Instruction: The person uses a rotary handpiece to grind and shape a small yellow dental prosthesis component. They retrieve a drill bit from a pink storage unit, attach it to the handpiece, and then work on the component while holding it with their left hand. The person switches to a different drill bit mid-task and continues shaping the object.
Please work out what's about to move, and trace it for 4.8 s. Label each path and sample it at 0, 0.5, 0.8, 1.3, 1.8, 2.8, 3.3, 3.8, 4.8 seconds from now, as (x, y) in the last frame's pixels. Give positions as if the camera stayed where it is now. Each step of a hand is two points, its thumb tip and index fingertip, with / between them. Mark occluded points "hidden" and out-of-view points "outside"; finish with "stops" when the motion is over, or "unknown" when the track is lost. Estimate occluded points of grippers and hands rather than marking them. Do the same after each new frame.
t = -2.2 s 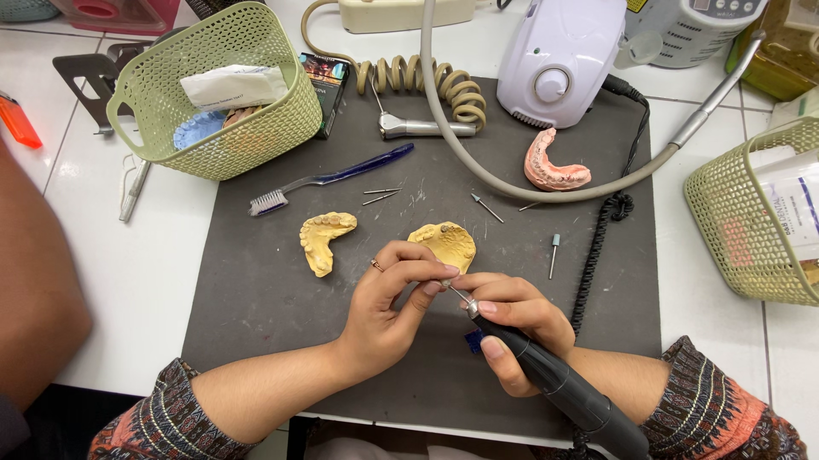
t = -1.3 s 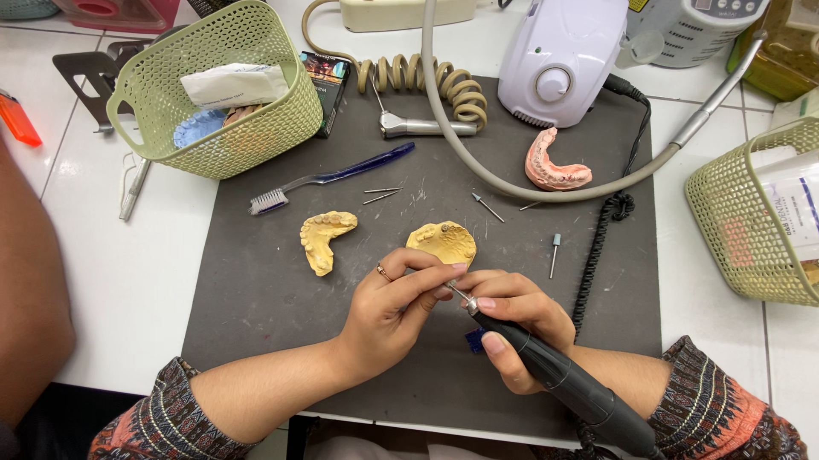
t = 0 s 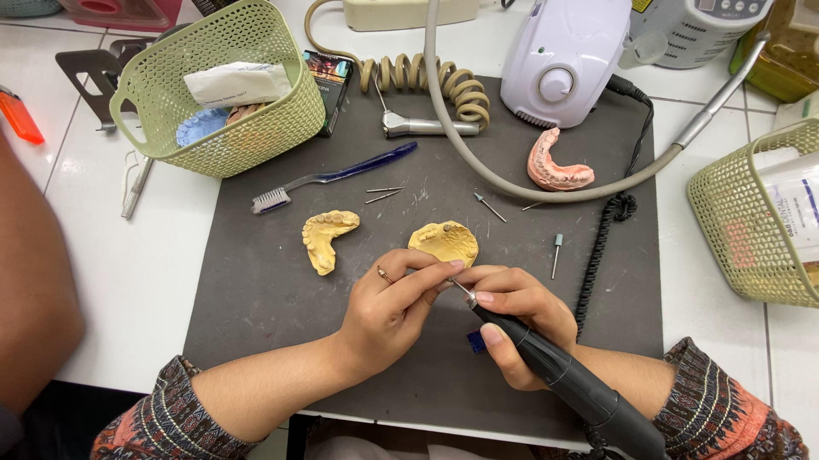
left hand: (444, 283)/(457, 262) (445, 283)/(457, 262) (445, 284)/(457, 263) (445, 285)/(458, 263) (447, 289)/(459, 262) (447, 286)/(458, 267) (447, 287)/(458, 268) (447, 289)/(460, 267) (450, 290)/(443, 275)

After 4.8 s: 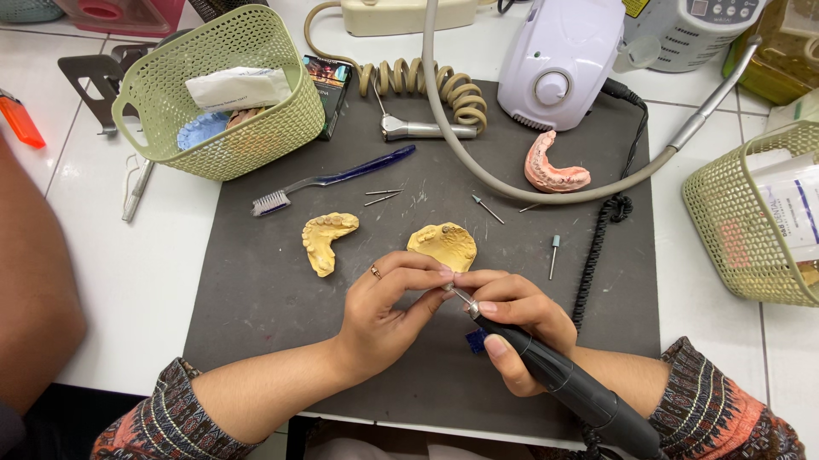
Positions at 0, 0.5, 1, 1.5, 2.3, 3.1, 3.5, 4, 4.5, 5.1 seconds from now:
black rotary handpiece: (563, 379) (558, 383) (556, 383) (555, 383) (556, 383) (556, 382) (558, 383) (563, 381) (591, 323) (588, 335)
left hand: (449, 292)/(442, 276) (450, 294)/(440, 284) (450, 293)/(431, 289) (451, 292)/(431, 291) (450, 292)/(431, 290) (450, 293)/(427, 294) (449, 294)/(429, 293) (452, 294)/(439, 281) (446, 288)/(450, 272) (448, 296)/(437, 294)
right hand: (492, 337)/(489, 307) (490, 336)/(485, 310) (485, 340)/(479, 314) (485, 342)/(479, 314) (485, 341)/(479, 312) (486, 340)/(479, 312) (487, 340)/(483, 312) (493, 338)/(488, 309) (524, 299)/(505, 289) (513, 313)/(494, 299)

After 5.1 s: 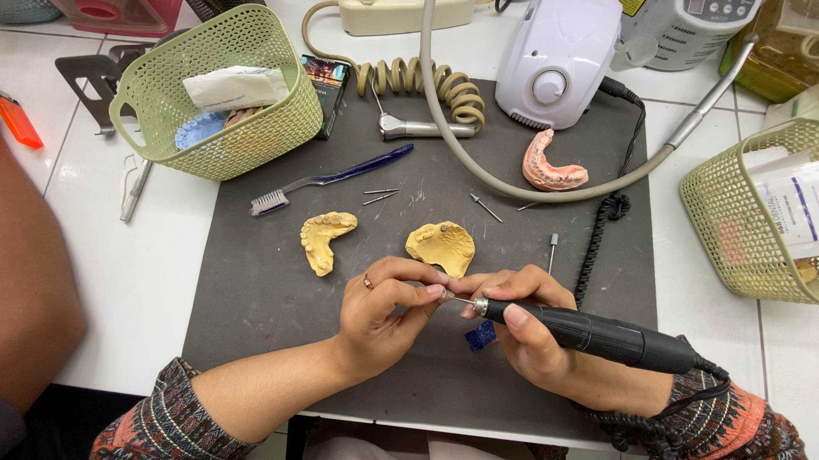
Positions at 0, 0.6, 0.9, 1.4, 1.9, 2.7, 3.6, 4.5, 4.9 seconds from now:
black rotary handpiece: (586, 333) (582, 317) (580, 315) (578, 315) (579, 316) (580, 316) (570, 352) (565, 279) (535, 298)
small tooth-shaped dental crown: (447, 295) (451, 299) (451, 302) (452, 304) (451, 304) (448, 300) (443, 282) (416, 239) (420, 227)
thin metal drill bit: (462, 300) (463, 302) (463, 304) (462, 307) (463, 307) (463, 302) (462, 288) (474, 229) (479, 206)
left hand: (447, 295)/(435, 293) (450, 304)/(437, 302) (450, 306)/(437, 305) (452, 310)/(438, 309) (452, 310)/(437, 306) (450, 308)/(435, 300) (441, 294)/(441, 276) (406, 238)/(418, 244) (413, 229)/(423, 214)
right hand: (511, 311)/(492, 298) (516, 304)/(495, 294) (516, 305)/(494, 295) (517, 308)/(494, 297) (518, 309)/(496, 298) (519, 305)/(497, 295) (504, 320)/(494, 294) (503, 229)/(511, 202) (485, 248)/(485, 224)

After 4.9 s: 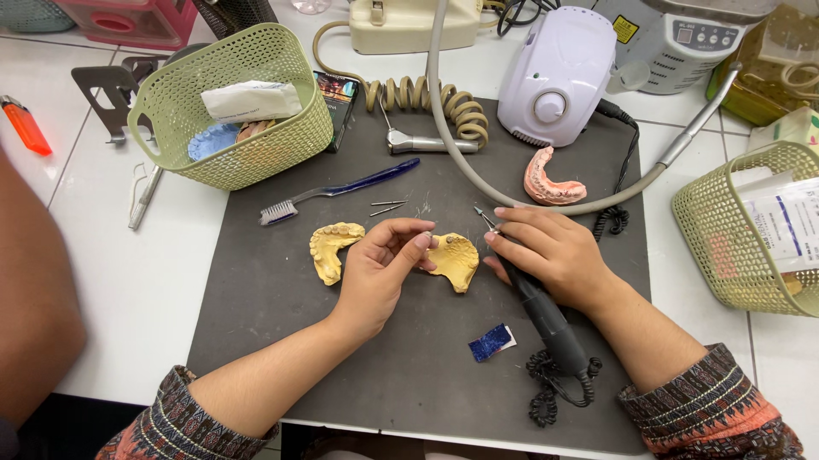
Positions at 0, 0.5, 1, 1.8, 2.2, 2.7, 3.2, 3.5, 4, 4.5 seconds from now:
black rotary handpiece: (540, 307) (524, 319) (497, 313) (498, 314) (500, 310) (476, 331) (479, 325) (475, 322) (475, 335) (469, 326)
small tooth-shaped dental crown: (429, 238) (430, 236) (438, 249) (442, 272) (428, 264) (437, 278) (446, 293) (449, 293) (453, 305) (448, 298)
thin metal drill bit: (485, 218) (484, 227) (493, 227) (495, 226) (497, 213) (495, 238) (509, 246) (517, 248) hidden hidden
left hand: (422, 240)/(431, 225) (428, 246)/(434, 227) (434, 258)/(447, 245) (441, 278)/(448, 278) (427, 272)/(440, 272) (475, 314)/(488, 314) (441, 291)/(457, 304) (445, 295)/(459, 306) (450, 307)/(463, 315) (445, 303)/(460, 309)
right hand: (491, 258)/(491, 235) (507, 258)/(479, 237) (505, 256)/(498, 245) (479, 294)/(525, 300) (487, 299)/(514, 296) (509, 359)/(451, 310) (471, 334)/(457, 308) (532, 288)/(500, 254) (510, 230)/(514, 222) (497, 231)/(485, 203)

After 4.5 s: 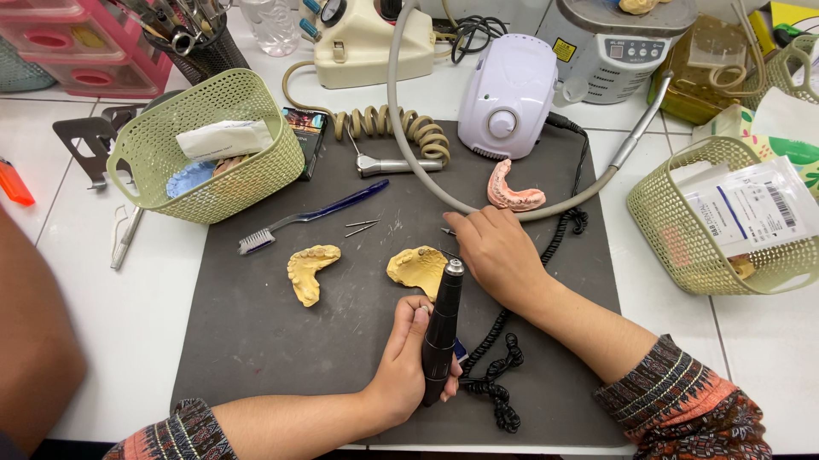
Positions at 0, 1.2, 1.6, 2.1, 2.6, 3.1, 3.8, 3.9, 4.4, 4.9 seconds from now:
black rotary handpiece: (443, 330) (454, 350) (454, 347) (443, 343) (445, 310) (444, 354) (556, 342) (576, 353) (553, 350) (553, 356)
small tooth-shaped dental crown: (424, 307) (434, 319) (434, 317) hidden hidden hidden (408, 293) (410, 296) (428, 307) (437, 312)
drill bit with green conical tip: (449, 231) (501, 274) (493, 279) (460, 259) (492, 238) (479, 288) (483, 239) (467, 272) (455, 299) (451, 312)
left hand: (421, 311)/(436, 316) (431, 322)/(443, 328) (430, 321)/(442, 326) (424, 312)/(442, 315) (399, 291)/(417, 297) (413, 307)/(433, 321) (404, 303)/(416, 292) (407, 303)/(417, 290) (424, 317)/(425, 301) (430, 321)/(439, 305)
right hand: (463, 239)/(449, 214) (511, 290)/(498, 269) (504, 300)/(498, 261) (446, 348)/(414, 324) (448, 316)/(446, 285) (460, 369)/(427, 346) (493, 316)/(522, 275) (513, 326)/(519, 287) (496, 339)/(497, 307) (489, 332)/(492, 311)

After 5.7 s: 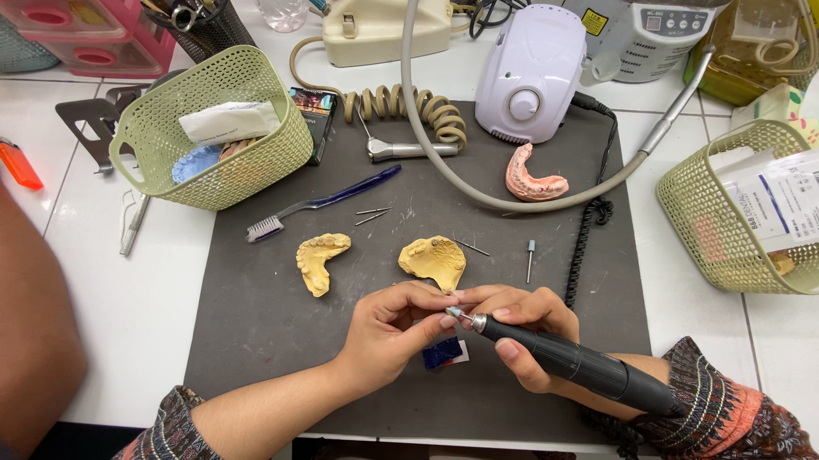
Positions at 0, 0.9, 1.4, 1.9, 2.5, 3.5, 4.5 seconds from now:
black rotary handpiece: (573, 363) (576, 362) (579, 351) (575, 358) (569, 357) (633, 295) (787, 386)
small tooth-shaped dental crown: (450, 313) (451, 315) (457, 304) (447, 309) (447, 309) (511, 246) (605, 223)
drill bit with green conical tip: (459, 314) (461, 316) (470, 303) (460, 310) (459, 310) (545, 206) (682, 245)
left hand: (445, 323)/(451, 307) (447, 324)/(455, 306) (451, 312)/(457, 296) (442, 319)/(449, 299) (443, 319)/(448, 305) (507, 256)/(513, 237) (598, 247)/(612, 205)
right hand: (504, 340)/(504, 317) (507, 340)/(505, 318) (515, 324)/(514, 304) (505, 334)/(505, 312) (499, 333)/(499, 310) (595, 243)/(583, 225) (752, 319)/(743, 280)

